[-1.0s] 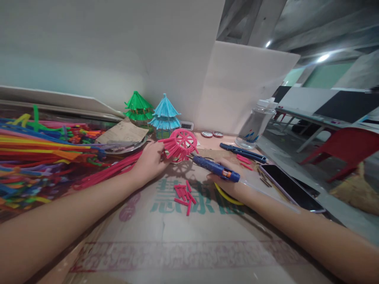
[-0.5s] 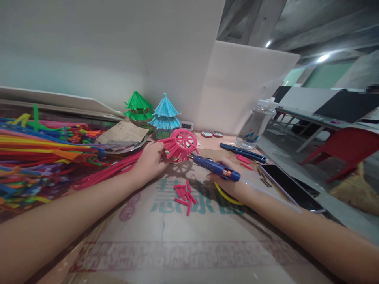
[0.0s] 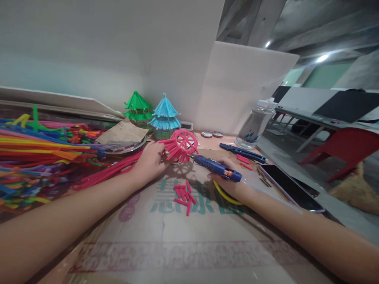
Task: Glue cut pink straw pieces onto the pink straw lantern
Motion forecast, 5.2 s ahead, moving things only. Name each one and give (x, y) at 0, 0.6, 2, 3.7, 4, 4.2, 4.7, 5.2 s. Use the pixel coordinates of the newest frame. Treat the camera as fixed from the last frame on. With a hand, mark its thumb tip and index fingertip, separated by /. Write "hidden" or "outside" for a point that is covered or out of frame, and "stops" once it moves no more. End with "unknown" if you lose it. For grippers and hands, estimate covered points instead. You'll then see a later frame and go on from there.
blue hot glue gun: (217, 168) (218, 167) (204, 135) (207, 134) stops
short pink straw piece: hidden hidden hidden (202, 149) (207, 154) (206, 156) (199, 160) (199, 160)
left hand: (176, 157)/(171, 157) (175, 158)/(170, 156) (179, 160)/(179, 149) unknown
right hand: (207, 173)/(209, 167) (209, 172)/(211, 167) (200, 140)/(202, 140) (206, 154)/(207, 157) (206, 159)/(204, 156) (204, 162)/(202, 169) (202, 167)/(205, 180) (200, 166)/(203, 178)

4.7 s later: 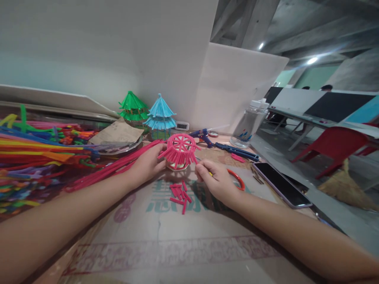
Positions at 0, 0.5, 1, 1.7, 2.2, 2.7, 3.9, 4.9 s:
right hand: (197, 166)/(200, 178) (195, 166)/(199, 177) (194, 166)/(199, 177) (194, 169)/(186, 149) (195, 169)/(185, 152) (193, 169)/(187, 155) (190, 168)/(195, 179) (187, 172)/(192, 172)

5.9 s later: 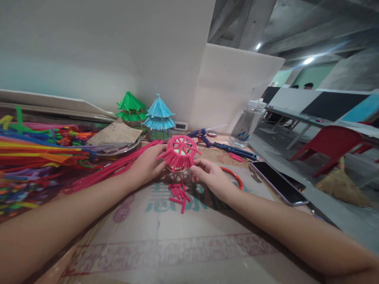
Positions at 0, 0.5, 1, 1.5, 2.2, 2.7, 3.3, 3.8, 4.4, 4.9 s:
pink straw lantern: (180, 153) (183, 158) (185, 162) (181, 156) (178, 152) (177, 153) (173, 153) stops
right hand: (187, 167)/(191, 169) (195, 159)/(196, 159) (196, 158)/(193, 161) (217, 140)/(217, 146) (193, 158)/(191, 161) (194, 161)/(196, 166) (230, 121)/(227, 129) (217, 143)/(214, 151) (217, 147)/(212, 146) (207, 159)/(201, 159)

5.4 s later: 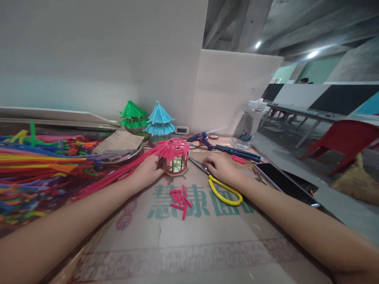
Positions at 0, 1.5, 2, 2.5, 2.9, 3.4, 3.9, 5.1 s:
right hand: (207, 163)/(203, 165) (190, 173)/(193, 173) (187, 174)/(192, 183) (192, 195)/(187, 201) (195, 171)/(192, 176) (204, 157)/(206, 163) (211, 166)/(203, 155) (202, 178)/(212, 186)

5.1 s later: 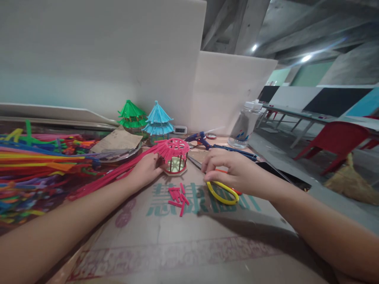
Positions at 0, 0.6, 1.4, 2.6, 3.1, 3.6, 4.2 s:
blue hot glue gun: (199, 138) (199, 138) (199, 138) (212, 163) (205, 169) (205, 172) (204, 173)
left hand: (168, 165)/(165, 164) (168, 165)/(163, 164) (169, 164)/(165, 164) (167, 161)/(167, 153) unknown
right hand: (200, 175)/(210, 183) (211, 179)/(204, 187) (209, 148)/(210, 138) (200, 167)/(202, 169) (193, 176)/(200, 177) (194, 178)/(203, 179) (194, 181)/(201, 178)

